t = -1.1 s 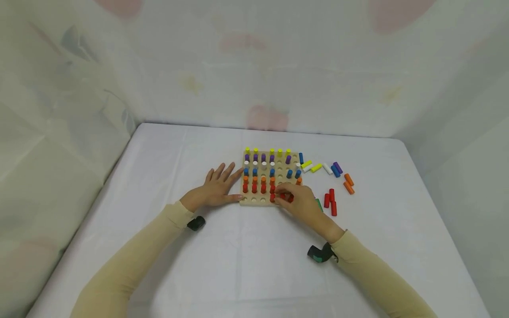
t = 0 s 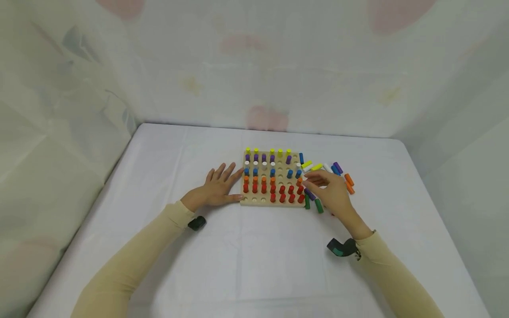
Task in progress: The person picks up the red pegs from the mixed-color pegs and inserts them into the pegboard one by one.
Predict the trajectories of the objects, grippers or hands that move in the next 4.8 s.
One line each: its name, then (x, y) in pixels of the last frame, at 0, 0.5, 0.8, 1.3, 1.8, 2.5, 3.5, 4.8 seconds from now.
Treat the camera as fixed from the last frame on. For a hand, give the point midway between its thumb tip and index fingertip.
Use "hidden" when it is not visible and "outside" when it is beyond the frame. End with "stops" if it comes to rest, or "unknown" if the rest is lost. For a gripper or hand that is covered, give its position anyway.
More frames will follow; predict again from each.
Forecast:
red peg: hidden (332, 195) (332, 195) (332, 195) (332, 194) (332, 193) (332, 191) (325, 184)

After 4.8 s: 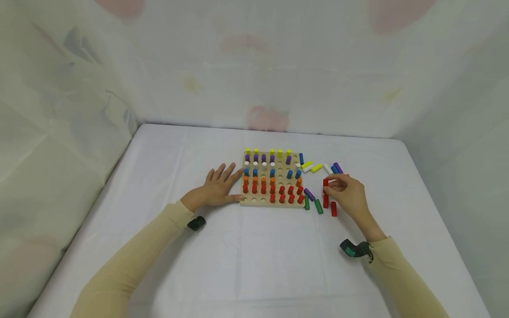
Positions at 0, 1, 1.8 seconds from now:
red peg: (325, 185) (307, 182) (293, 180)
right hand: (321, 184) (302, 182) (288, 181)

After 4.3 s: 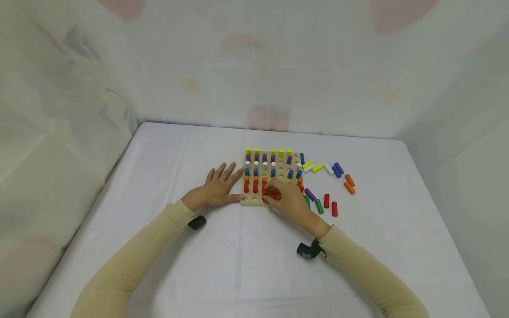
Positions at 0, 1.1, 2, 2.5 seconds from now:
right hand: (258, 195) (257, 198) (264, 192) (276, 187)

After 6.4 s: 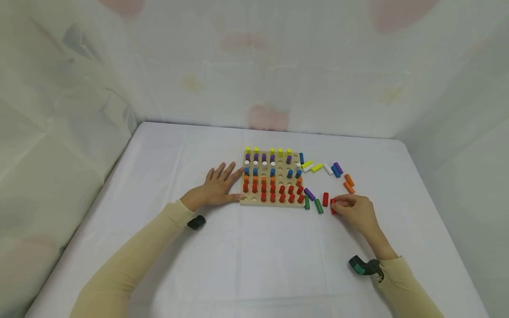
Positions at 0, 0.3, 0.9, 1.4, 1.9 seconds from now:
red peg: (333, 206) (333, 204) (325, 197) (308, 190) (293, 188)
right hand: (329, 204) (329, 202) (321, 196) (305, 190) (290, 187)

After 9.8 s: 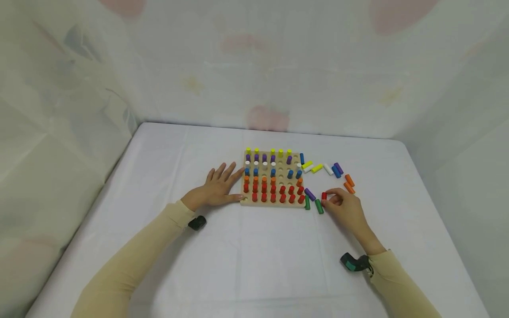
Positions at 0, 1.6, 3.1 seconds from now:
red peg: (324, 198) (319, 189) hidden
right hand: (320, 199) (314, 188) unknown

